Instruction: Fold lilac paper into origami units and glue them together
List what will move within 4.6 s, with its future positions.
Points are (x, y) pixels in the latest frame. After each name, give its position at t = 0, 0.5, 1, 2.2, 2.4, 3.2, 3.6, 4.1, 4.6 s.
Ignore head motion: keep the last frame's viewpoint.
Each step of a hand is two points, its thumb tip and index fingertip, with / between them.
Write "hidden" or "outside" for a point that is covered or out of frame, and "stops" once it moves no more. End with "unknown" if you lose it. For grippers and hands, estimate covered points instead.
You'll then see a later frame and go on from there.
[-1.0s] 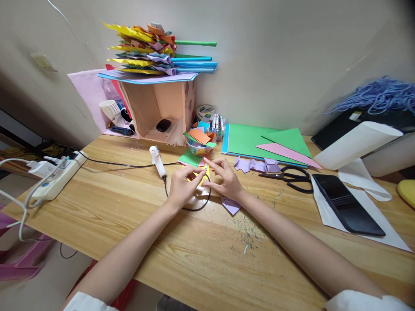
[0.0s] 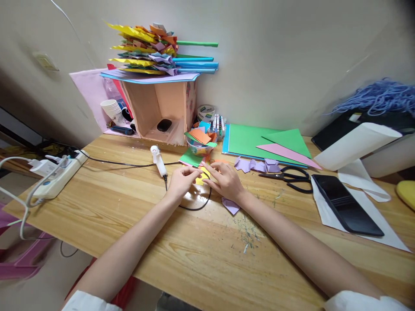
flat folded lilac paper unit: (231, 206) (231, 206) (231, 206) (231, 206) (231, 206) (233, 205) (235, 178) stops
lilac origami piece: (244, 164) (244, 164) (244, 164) (244, 164) (244, 164) (244, 164) (244, 164) (236, 165) (203, 176)
left hand: (202, 171)/(201, 176) (209, 176)/(208, 179) (207, 174)/(211, 175) (205, 179)/(210, 174) (206, 181)/(210, 175) (223, 199)/(224, 200) (219, 192)/(222, 195) (216, 184)/(219, 183) (200, 169)/(201, 169)
right hand: (205, 180)/(203, 165) (208, 178)/(205, 172) (212, 173)/(209, 172) (199, 137)/(194, 140) (196, 135)/(191, 137) (235, 214)/(226, 200) (245, 185)/(233, 176) (247, 166)/(241, 161) (210, 157)/(202, 159)

